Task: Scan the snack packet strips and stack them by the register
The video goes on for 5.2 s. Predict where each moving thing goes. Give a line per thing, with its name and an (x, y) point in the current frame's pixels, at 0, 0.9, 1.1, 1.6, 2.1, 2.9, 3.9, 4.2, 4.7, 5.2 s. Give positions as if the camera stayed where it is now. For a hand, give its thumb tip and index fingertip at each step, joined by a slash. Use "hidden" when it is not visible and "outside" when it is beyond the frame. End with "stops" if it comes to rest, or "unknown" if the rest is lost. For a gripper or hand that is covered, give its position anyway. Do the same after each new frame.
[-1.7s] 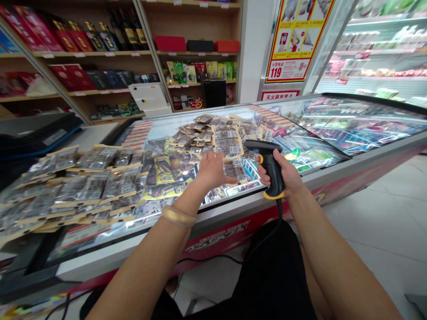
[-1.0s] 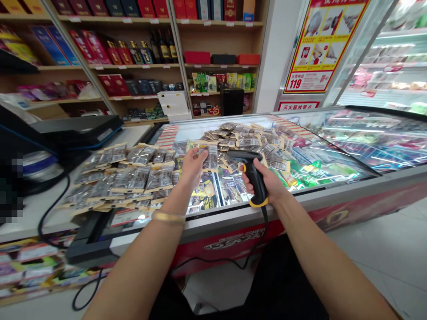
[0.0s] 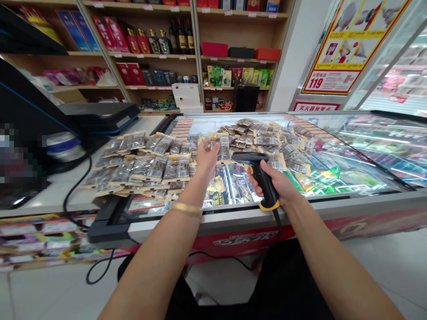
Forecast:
black and yellow barcode scanner: (260, 174) (208, 167) (211, 166) (233, 163) (286, 150) (285, 152) (278, 158) (248, 146) (223, 155) (224, 156)
clear snack packet strip with tan edges: (218, 147) (99, 164) hidden hidden hidden hidden hidden hidden hidden hidden
clear snack packet strip with tan edges: hidden hidden hidden hidden (243, 155) (245, 141) (236, 139) (203, 125) (179, 146) (173, 147)
left hand: (220, 143)/(214, 143) (122, 164)/(119, 154) unknown
right hand: (258, 159)/(249, 172) (203, 151)/(197, 166) (207, 151)/(201, 166) (230, 147)/(221, 162) (284, 137)/(277, 149) (285, 141)/(276, 151) (275, 147)/(268, 158) (243, 134)/(238, 146) (218, 143)/(215, 153) (219, 144)/(215, 155)

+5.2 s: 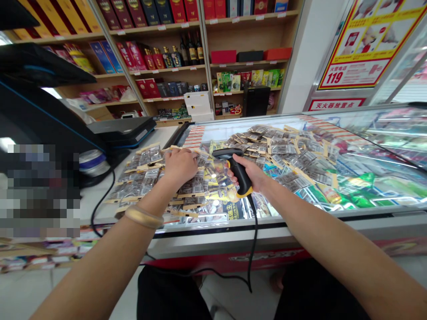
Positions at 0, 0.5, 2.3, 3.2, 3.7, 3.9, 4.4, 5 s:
black and yellow barcode scanner: (237, 167) (252, 158) (284, 178) (248, 167) (260, 162) (280, 155) (299, 163) (302, 167)
clear snack packet strip with tan edges: hidden hidden hidden hidden hidden hidden (251, 163) (247, 147)
left hand: (194, 159)/(196, 159) (208, 147)/(210, 143) unknown
right hand: (231, 155)/(228, 166) (248, 144)/(242, 156) (276, 164)/(273, 176) (242, 153)/(238, 166) (256, 148)/(251, 160) (276, 143)/(271, 153) (295, 150)/(288, 159) (298, 154)/(287, 165)

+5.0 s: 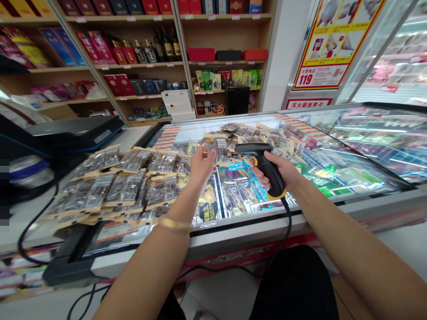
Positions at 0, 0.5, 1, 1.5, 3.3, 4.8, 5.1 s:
black and yellow barcode scanner: (266, 165) (261, 171) (259, 166) (200, 159) (245, 149) (239, 159) (233, 164)
clear snack packet strip with tan edges: (217, 148) (216, 148) (213, 148) (160, 162) hidden hidden hidden
clear snack packet strip with tan edges: hidden hidden hidden hidden (213, 152) (189, 146) (142, 187)
left hand: (214, 150)/(211, 153) (214, 151)/(211, 153) (209, 149)/(207, 148) (147, 160)/(148, 152) (214, 152)/(211, 151) (180, 152)/(177, 140) (142, 192)/(138, 178)
right hand: (261, 153)/(253, 164) (255, 159)/(251, 171) (254, 155)/(249, 166) (193, 145)/(188, 159) (238, 136)/(234, 148) (234, 150)/(232, 160) (227, 156)/(227, 166)

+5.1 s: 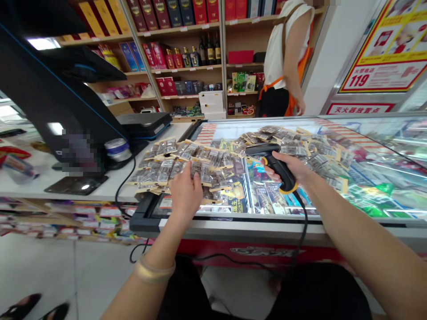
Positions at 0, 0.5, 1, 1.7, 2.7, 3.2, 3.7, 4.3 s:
black and yellow barcode scanner: (275, 163) (272, 166) (283, 155) (290, 149) (285, 157) (285, 158) (285, 156) (258, 155)
clear snack packet strip with tan edges: (194, 171) (206, 175) hidden hidden hidden hidden hidden hidden
clear snack packet strip with tan edges: hidden hidden hidden (256, 150) (242, 139) (242, 141) (237, 136) (189, 150)
left hand: (195, 174)/(190, 163) (219, 187)/(218, 175) (230, 150)/(229, 144) (250, 156)/(241, 154) (240, 141)/(241, 139) (239, 142)/(240, 142) (234, 135)/(235, 132) (199, 154)/(196, 148)
right hand: (271, 154)/(267, 164) (267, 156)/(262, 166) (278, 143)/(273, 153) (286, 135)/(280, 146) (280, 147)/(274, 159) (281, 148)/(274, 160) (282, 145)/(276, 155) (251, 143)/(247, 154)

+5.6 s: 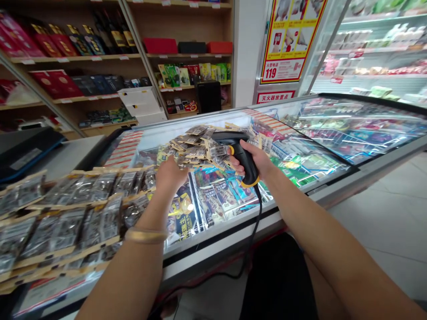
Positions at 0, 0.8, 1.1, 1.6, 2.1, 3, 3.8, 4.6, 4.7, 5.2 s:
black and yellow barcode scanner: (242, 154) (240, 156) (239, 159) (236, 164) (235, 165) (227, 164) (161, 183) (236, 151) stops
clear snack packet strip with tan edges: (177, 160) (172, 155) (182, 148) (192, 146) (192, 146) (176, 136) (52, 199) hidden hidden hidden
left hand: (186, 168)/(176, 161) (173, 160)/(168, 151) (173, 152)/(175, 144) (182, 154)/(185, 144) (183, 154)/(186, 144) (165, 147)/(169, 135) (65, 199)/(61, 190) (189, 156)/(185, 150) (190, 155)/(188, 151) (190, 155)/(192, 152)
right hand: (237, 138)/(231, 152) (235, 141)/(228, 155) (232, 145)/(227, 159) (230, 152)/(224, 166) (227, 154)/(224, 168) (221, 153)/(218, 164) (149, 170)/(148, 186) (231, 138)/(225, 151) (234, 140)/(228, 151) (235, 138)/(228, 152)

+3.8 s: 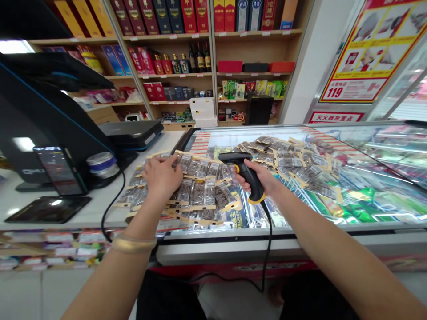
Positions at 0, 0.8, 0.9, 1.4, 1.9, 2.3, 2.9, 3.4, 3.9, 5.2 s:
black and yellow barcode scanner: (247, 172) (312, 161) (313, 164) (315, 162) (312, 165) (307, 166) (309, 169) (307, 173) (303, 172) (278, 166)
clear snack packet strip with tan edges: hidden (261, 156) (262, 157) (264, 157) (268, 159) (265, 157) (257, 150) (259, 150) (251, 150) hidden
left hand: (180, 166)/(177, 160) (259, 156)/(255, 151) (258, 156)/(255, 152) (259, 156)/(260, 154) (264, 157)/(257, 156) (265, 158)/(259, 158) (258, 157)/(255, 154) (261, 158)/(258, 153) (252, 159)/(247, 143) (226, 178)/(228, 166)
right hand: (241, 160)/(236, 172) (310, 148)/(300, 159) (311, 151)/(302, 160) (314, 149)/(303, 160) (310, 151)/(301, 162) (305, 155)/(297, 164) (307, 158)/(298, 168) (302, 162)/(294, 172) (301, 161)/(291, 170) (274, 153)/(267, 165)

